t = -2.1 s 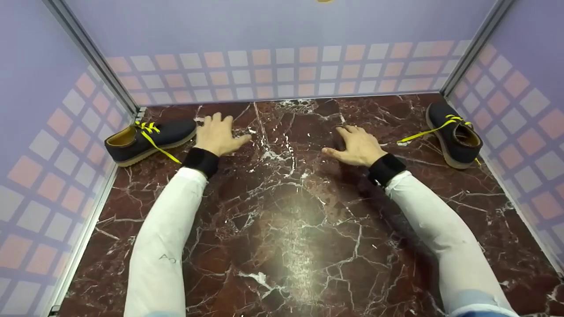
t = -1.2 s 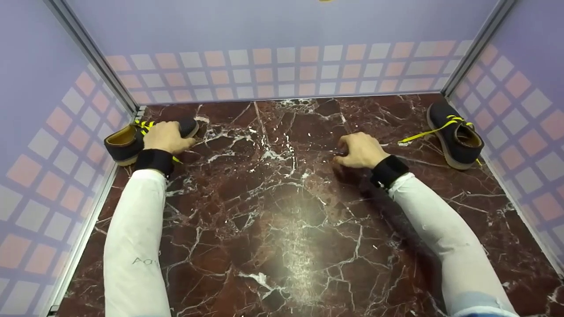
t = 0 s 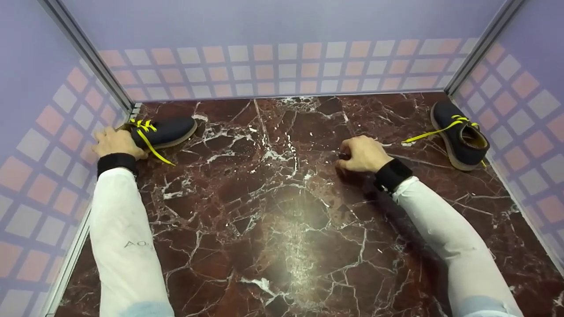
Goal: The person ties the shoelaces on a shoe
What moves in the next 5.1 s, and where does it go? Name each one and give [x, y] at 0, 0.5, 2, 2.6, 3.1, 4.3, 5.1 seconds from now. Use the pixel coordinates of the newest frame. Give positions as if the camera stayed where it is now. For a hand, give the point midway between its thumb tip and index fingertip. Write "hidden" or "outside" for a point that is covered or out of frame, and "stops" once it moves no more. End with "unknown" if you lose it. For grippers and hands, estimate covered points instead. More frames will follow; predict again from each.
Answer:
dark navy shoe with yellow laces: [152, 138] [153, 137] [170, 127] [197, 118] [232, 120] [293, 153] [301, 164]
yellow shoelace: [144, 130] [144, 130] [172, 116] [203, 105] [238, 108] [290, 142] [298, 156]
left hand: [133, 144] [130, 138] [152, 129] [182, 116] [219, 119] [279, 155] [295, 165]
right hand: [337, 155] [335, 156] [339, 155] [341, 156] [338, 156] [335, 160] [320, 165]

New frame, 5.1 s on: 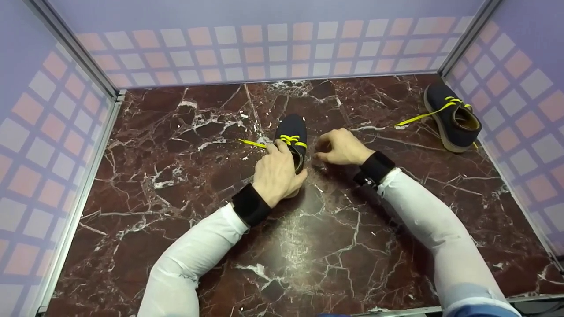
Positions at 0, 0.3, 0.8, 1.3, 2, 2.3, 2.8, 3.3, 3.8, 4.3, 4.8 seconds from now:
yellow shoelace: [290, 141] [292, 142] [294, 142] [295, 142] [293, 142] [294, 141] [294, 140] [294, 140] [294, 138] [295, 136] [297, 132]
left hand: [288, 151] [295, 153] [276, 146] [279, 146] [276, 136] [278, 131] [282, 132] [282, 121] [285, 113] [287, 110] [295, 112]
right hand: [313, 150] [308, 149] [309, 146] [305, 142] [307, 136] [309, 122] [306, 119] [307, 114] [306, 107] [301, 103] [296, 101]

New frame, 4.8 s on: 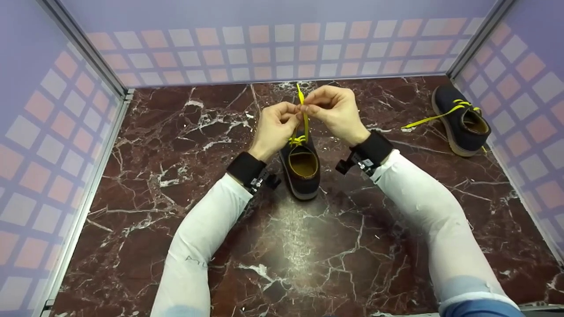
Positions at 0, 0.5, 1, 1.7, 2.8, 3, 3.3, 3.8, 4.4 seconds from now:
left hand: [300, 113] [305, 118] [301, 116] [296, 115] [299, 117] [299, 118] [298, 118] [297, 119] [287, 108]
right hand: [302, 103] [298, 100] [302, 105] [302, 129] [298, 126] [299, 130] [297, 128] [304, 101] [313, 94]

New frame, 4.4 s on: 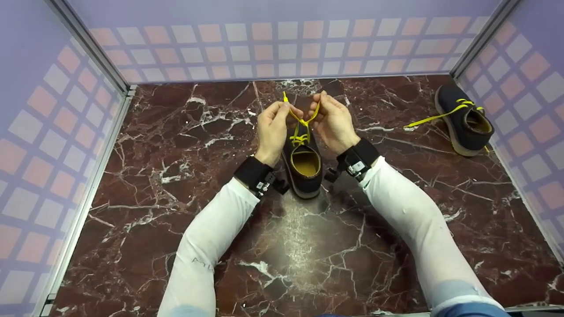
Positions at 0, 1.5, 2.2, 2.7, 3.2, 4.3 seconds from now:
yellow shoelace: [302, 129] [301, 132] [300, 134] [300, 136] stops
left hand: [290, 105] [274, 104] [269, 109] [264, 111] [260, 114] [256, 120]
right hand: [316, 92] [329, 90] [333, 92] [336, 94] [340, 97] [346, 102]

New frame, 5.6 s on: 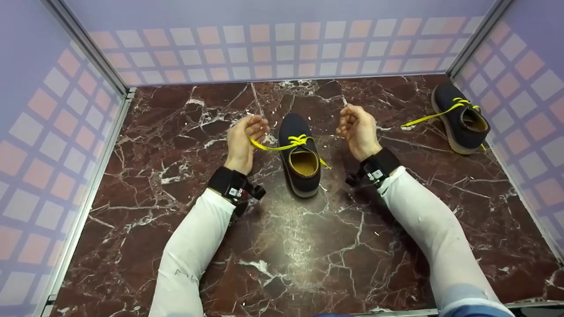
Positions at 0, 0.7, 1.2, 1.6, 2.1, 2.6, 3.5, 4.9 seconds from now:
left hand: [256, 114] [286, 141] [284, 147] [282, 148] [284, 147] [287, 140] [296, 130] [293, 131]
right hand: [342, 107] [308, 133] [308, 135] [312, 138] [312, 141] [313, 141] [312, 142] [321, 141]

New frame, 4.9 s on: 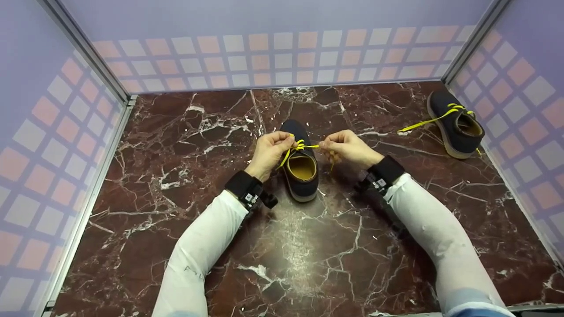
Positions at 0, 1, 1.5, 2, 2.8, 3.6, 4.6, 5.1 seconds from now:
yellow shoelace: [299, 146] [300, 146] [299, 144] [294, 154] [292, 156] [294, 149] stops
right hand: [319, 146] [324, 119] [291, 117] [272, 129] [273, 134] [293, 136] stops

